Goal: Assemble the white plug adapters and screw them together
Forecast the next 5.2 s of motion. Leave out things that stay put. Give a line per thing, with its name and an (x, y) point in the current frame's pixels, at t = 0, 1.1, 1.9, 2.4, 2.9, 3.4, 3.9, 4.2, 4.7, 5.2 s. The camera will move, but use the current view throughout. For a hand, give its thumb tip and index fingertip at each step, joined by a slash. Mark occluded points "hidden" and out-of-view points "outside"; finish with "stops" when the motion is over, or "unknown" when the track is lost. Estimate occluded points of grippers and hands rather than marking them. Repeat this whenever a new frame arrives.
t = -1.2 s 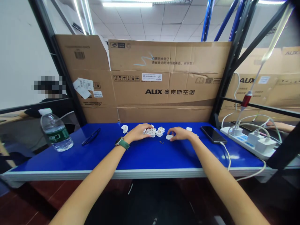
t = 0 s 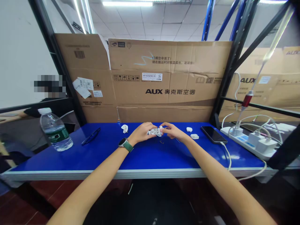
white plug base with pins: (154, 132) (155, 131) (156, 131) (152, 138) (153, 140) (155, 141) stops
white plug cover: (159, 130) (158, 132) (158, 133) (152, 141) (153, 143) (156, 144) stops
left hand: (156, 136)/(158, 129) (160, 137)/(159, 130) (158, 136)/(162, 126) (153, 145)/(154, 138) (153, 145)/(155, 140) (155, 146)/(157, 137) stops
right hand: (160, 130)/(160, 128) (159, 129)/(160, 132) (159, 128)/(158, 134) (162, 141)/(158, 141) (163, 140)/(160, 140) (157, 139)/(156, 140) stops

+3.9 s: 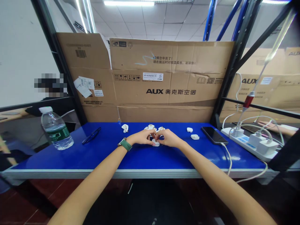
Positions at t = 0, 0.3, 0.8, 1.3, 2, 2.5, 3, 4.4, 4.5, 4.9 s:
right hand: (158, 141)/(156, 141) (158, 141)/(156, 141) (158, 141)/(156, 142) (158, 141)/(156, 142) (159, 142)/(156, 142) (160, 141)/(156, 142) (160, 131)/(158, 133) (160, 128)/(160, 126) stops

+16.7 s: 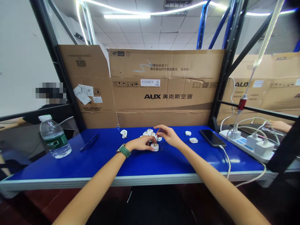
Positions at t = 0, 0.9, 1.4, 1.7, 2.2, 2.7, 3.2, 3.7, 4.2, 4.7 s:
white plug base with pins: (155, 146) (155, 146) (155, 147) (154, 146) (151, 147) (143, 144) (152, 143) stops
white plug cover: (155, 149) (155, 149) (155, 150) (155, 149) (151, 150) (144, 147) (152, 146) stops
white plug base with pins: (124, 133) (124, 133) (124, 133) (124, 133) (124, 133) (124, 133) (124, 133) (123, 131) (129, 133) (135, 133)
small screwdriver: (158, 135) (158, 136) (158, 135) (159, 136) (169, 137) hidden hidden hidden hidden hidden
left hand: (155, 151)/(156, 145) (155, 151)/(156, 144) (154, 152)/(157, 145) (154, 153)/(156, 145) (151, 153)/(152, 146) (142, 148)/(143, 144) (152, 145)/(153, 138) (130, 137)/(126, 132) (131, 137)/(130, 134) (140, 131)/(135, 132)
right hand: (158, 133)/(155, 128) (156, 135)/(157, 133) (156, 135)/(158, 133) (156, 134)/(158, 134) (167, 123)/(165, 122) (160, 148)/(160, 147) (163, 149)/(161, 149) (163, 145)/(160, 145) (163, 144)/(161, 143) (168, 139)/(164, 138)

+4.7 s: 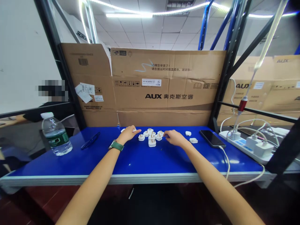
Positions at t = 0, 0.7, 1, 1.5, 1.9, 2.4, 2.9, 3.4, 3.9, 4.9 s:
white plug base with pins: (135, 132) (147, 133) (149, 134) (151, 136) (152, 136) (154, 136) (154, 137) (155, 136) (156, 135) (154, 148)
white plug cover: (188, 133) (182, 133) (181, 133) (171, 130) (167, 131) (159, 133) (156, 135) (156, 134) (156, 134) (155, 150)
left hand: (140, 131)/(136, 132) (149, 139)/(149, 130) (150, 139)/(152, 131) (152, 142)/(153, 134) (154, 140)/(156, 133) (155, 143)/(155, 131) (155, 142)/(155, 130) (156, 140)/(155, 132) (156, 138)/(153, 137) (154, 139)/(153, 141)
right hand: (168, 139)/(164, 138) (181, 133)/(184, 132) (181, 136)/(182, 132) (172, 133)/(171, 127) unknown

